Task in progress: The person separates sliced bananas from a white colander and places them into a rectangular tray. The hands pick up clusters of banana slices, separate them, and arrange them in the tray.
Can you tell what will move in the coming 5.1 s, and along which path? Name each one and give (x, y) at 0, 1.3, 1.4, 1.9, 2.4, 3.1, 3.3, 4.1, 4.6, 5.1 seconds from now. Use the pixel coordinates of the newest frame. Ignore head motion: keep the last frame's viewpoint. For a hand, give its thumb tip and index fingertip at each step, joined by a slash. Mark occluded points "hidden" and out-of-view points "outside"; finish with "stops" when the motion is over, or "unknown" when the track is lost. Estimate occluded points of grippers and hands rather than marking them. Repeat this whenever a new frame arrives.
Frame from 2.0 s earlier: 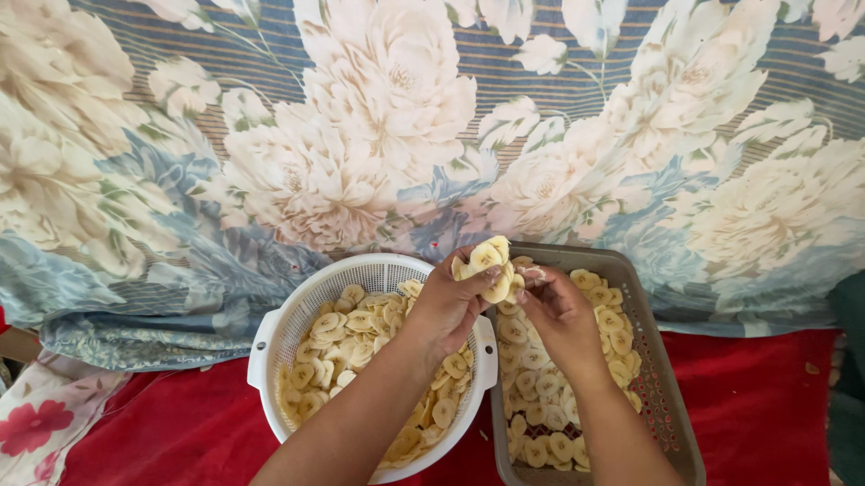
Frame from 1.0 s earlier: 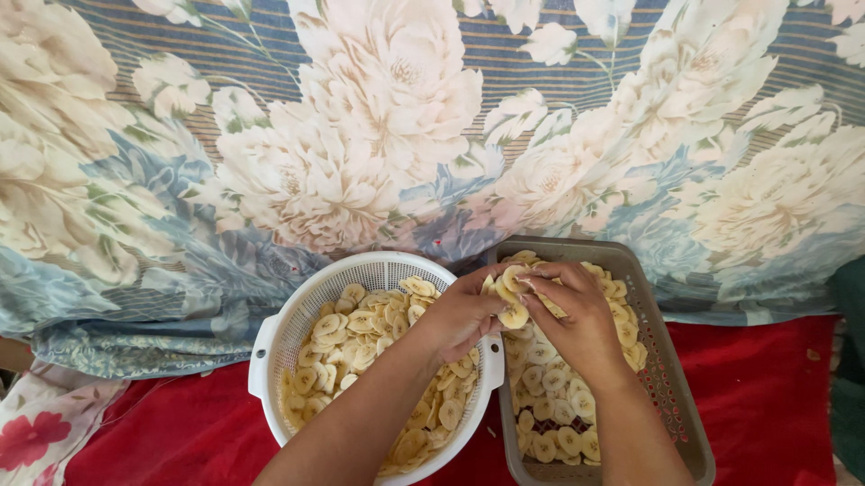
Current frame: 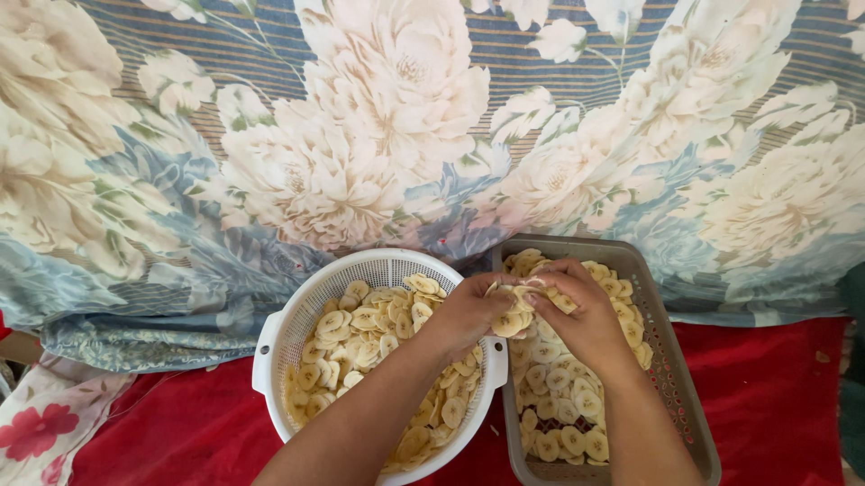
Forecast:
cluster of banana slices: (514, 308) (508, 298) (507, 300) (511, 292) (518, 304) (530, 331) (529, 341) (525, 305) (524, 303) (518, 305)
left hand: (513, 300)/(526, 287) (509, 303)/(525, 267) (510, 307)/(523, 268) (507, 310)/(527, 265) (515, 315)/(525, 258) (524, 337)/(528, 268) (526, 345)/(525, 268) (518, 290)/(531, 287) (523, 297)/(526, 293) (519, 288)/(525, 286)
right hand: (528, 297)/(528, 281) (520, 315)/(519, 284) (518, 313)/(514, 284) (591, 266)/(598, 258) (598, 263)/(596, 255) (535, 303)/(536, 300) (521, 323)/(526, 314) (551, 289)/(555, 277) (567, 289)/(567, 277) (537, 296)/(536, 279)

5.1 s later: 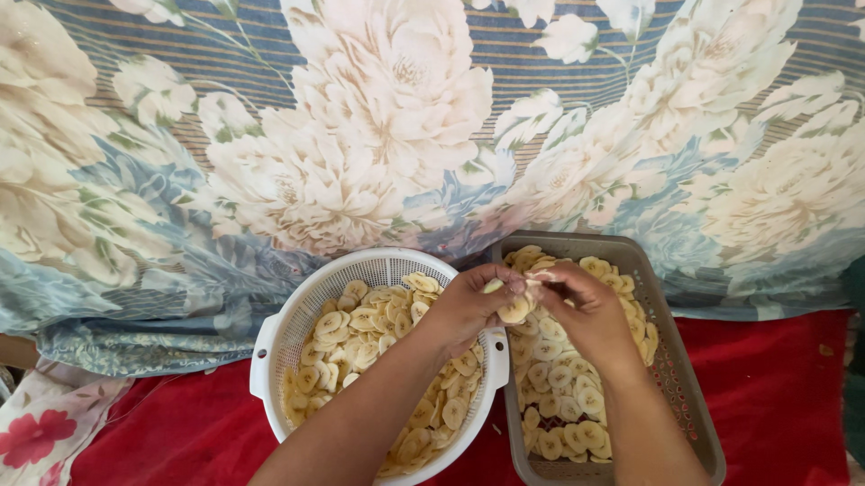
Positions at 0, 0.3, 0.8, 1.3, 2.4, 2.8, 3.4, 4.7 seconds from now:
cluster of banana slices: (515, 302) (510, 283) (509, 282) (509, 282) (509, 284) (511, 287) (511, 278) (503, 275)
left hand: (516, 285)/(522, 284) (495, 281)/(512, 255) (507, 296)/(519, 263) (509, 299)/(521, 262) (505, 299)/(519, 264) (510, 295)/(520, 273) (515, 289)/(519, 266) (514, 284)/(511, 266)
right hand: (535, 294)/(534, 276) (566, 286)/(568, 278) (534, 298)/(533, 283) (536, 292)/(533, 275) (532, 293)/(531, 276) (575, 268)/(575, 255) (536, 295)/(531, 277) (533, 284)/(531, 271)

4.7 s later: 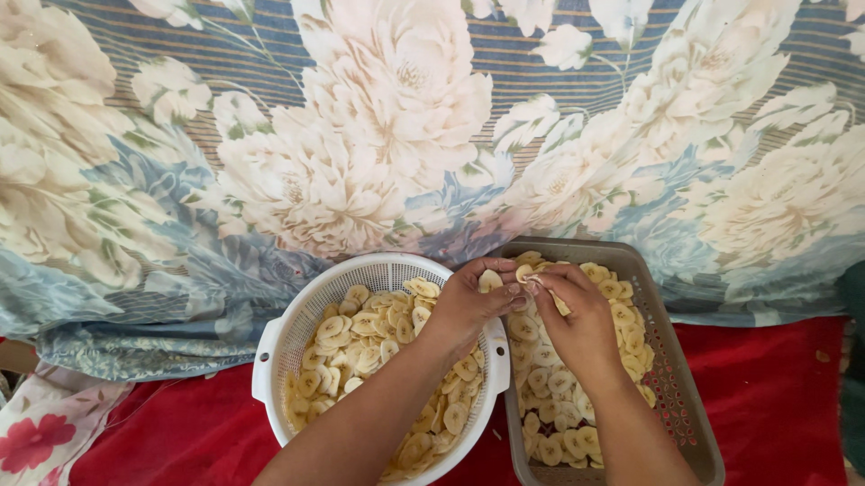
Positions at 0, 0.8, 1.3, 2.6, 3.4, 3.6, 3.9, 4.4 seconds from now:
cluster of banana slices: (506, 279) (496, 288) (515, 283) (513, 277) (520, 278) (506, 271) (527, 282) hidden
left hand: (515, 289)/(513, 271) (512, 290)/(512, 260) (515, 306)/(516, 244) (511, 294)/(504, 237) (505, 281)/(501, 236) (497, 273)/(490, 234) (521, 290)/(520, 239) (375, 299)/(389, 278)
right hand: (535, 289)/(533, 276) (549, 287)/(546, 272) (529, 293)/(532, 272) (522, 297)/(528, 282) (539, 289)/(536, 270) (572, 276)/(570, 268) (538, 291)/(547, 280) (606, 264)/(608, 255)

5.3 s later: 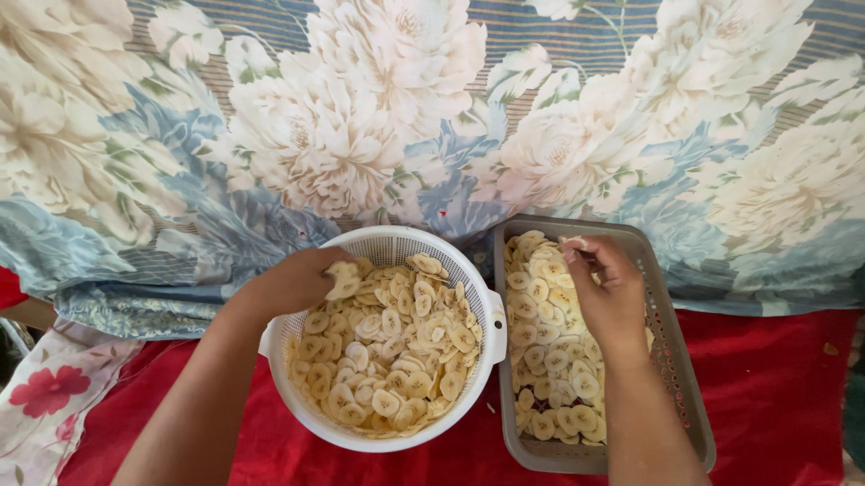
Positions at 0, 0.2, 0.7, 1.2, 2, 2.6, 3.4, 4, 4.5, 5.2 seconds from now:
cluster of banana slices: (343, 279) (427, 251) (515, 248) (519, 255) (513, 255) (521, 253) (512, 252) (501, 248) (509, 252) (516, 257)
left hand: (331, 285)/(357, 262) (414, 245)/(432, 228) (496, 245)/(511, 225) (500, 254)/(511, 233) (497, 251)/(513, 239) (499, 267)/(516, 232) (500, 254)/(507, 237) (487, 246)/(498, 236) (501, 259)/(505, 229) (509, 267)/(507, 232)
right hand: (567, 254)/(569, 245) (518, 278)/(516, 260) (522, 273)/(520, 253) (547, 259)/(547, 251) (536, 269)/(533, 253) (519, 277)/(524, 253) (564, 257)/(570, 241) (592, 250)/(606, 246) (522, 278)/(529, 250) (548, 266)/(546, 247)

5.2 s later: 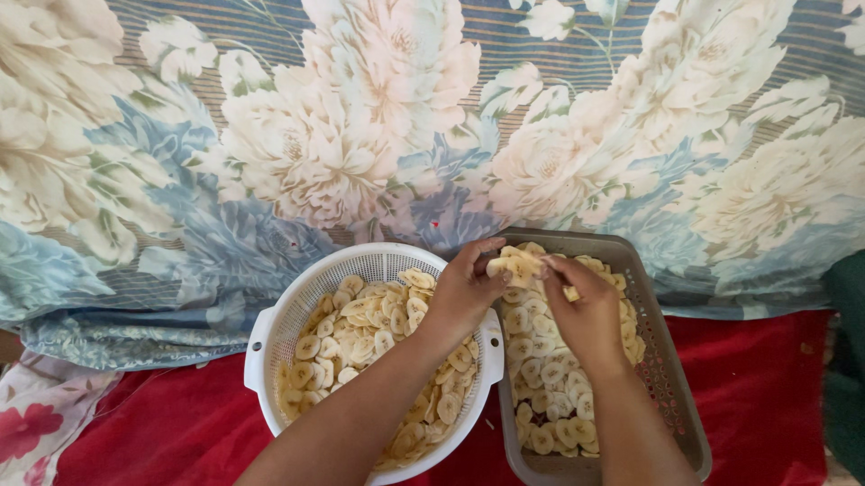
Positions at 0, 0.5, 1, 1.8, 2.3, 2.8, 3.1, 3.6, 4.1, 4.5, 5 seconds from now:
cluster of banana slices: (514, 269) (511, 269) (517, 274) (525, 288) (533, 282) (533, 287) (537, 284) (537, 282) (524, 268) (533, 280) (521, 274)
left hand: (508, 278)/(503, 244) (501, 274)/(503, 247) (500, 282)/(509, 246) (502, 277)/(516, 255) (513, 277)/(522, 275) (517, 282)/(527, 283) (521, 285)/(532, 278) (522, 286)/(531, 284) (508, 273)/(517, 269) (521, 285)/(530, 273) (512, 280)/(510, 244)
right hand: (546, 276)/(543, 258) (529, 298)/(524, 269) (567, 270)/(569, 251) (534, 291)/(539, 280) (547, 279)/(553, 265) (550, 280)/(558, 268) (556, 278)/(562, 269) (555, 280)/(560, 269) (602, 248)/(602, 243) (548, 276)/(546, 258) (599, 258)/(607, 255)

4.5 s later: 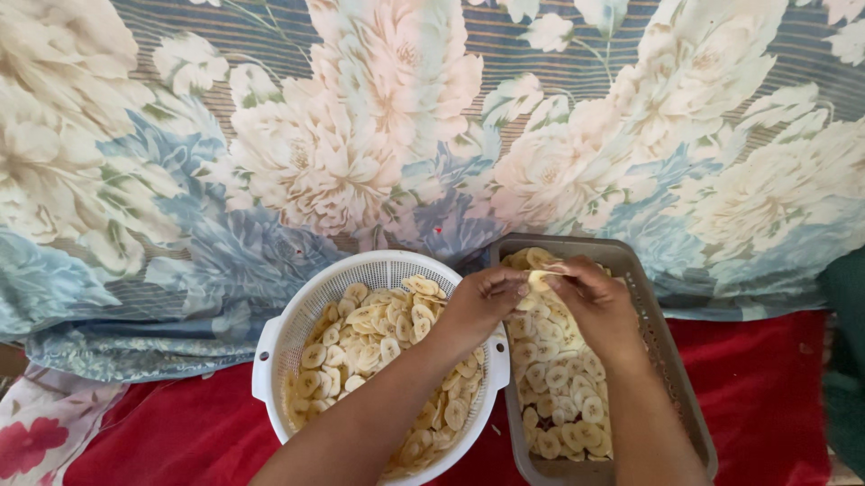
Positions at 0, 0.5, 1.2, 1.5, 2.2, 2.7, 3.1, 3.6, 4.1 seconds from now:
cluster of banana slices: (535, 286) (524, 280) (518, 268) (542, 290) hidden hidden hidden hidden hidden
cluster of banana slices: hidden hidden hidden hidden hidden hidden (372, 294) (515, 255) (533, 272)
left hand: (524, 291)/(532, 279) (515, 286)/(512, 251) (502, 271)/(508, 244) (529, 288)/(535, 255) (360, 336)/(385, 296) (380, 333)/(397, 301) (370, 297)/(377, 286) (507, 260)/(513, 239) (522, 270)/(540, 253)
right hand: (550, 282)/(548, 265) (600, 264)/(608, 260) (657, 257)/(657, 270) (587, 297)/(588, 270) (641, 278)/(629, 285) (618, 280)/(610, 284) (605, 275)/(599, 277) (563, 290)/(561, 265) (586, 276)/(573, 262)

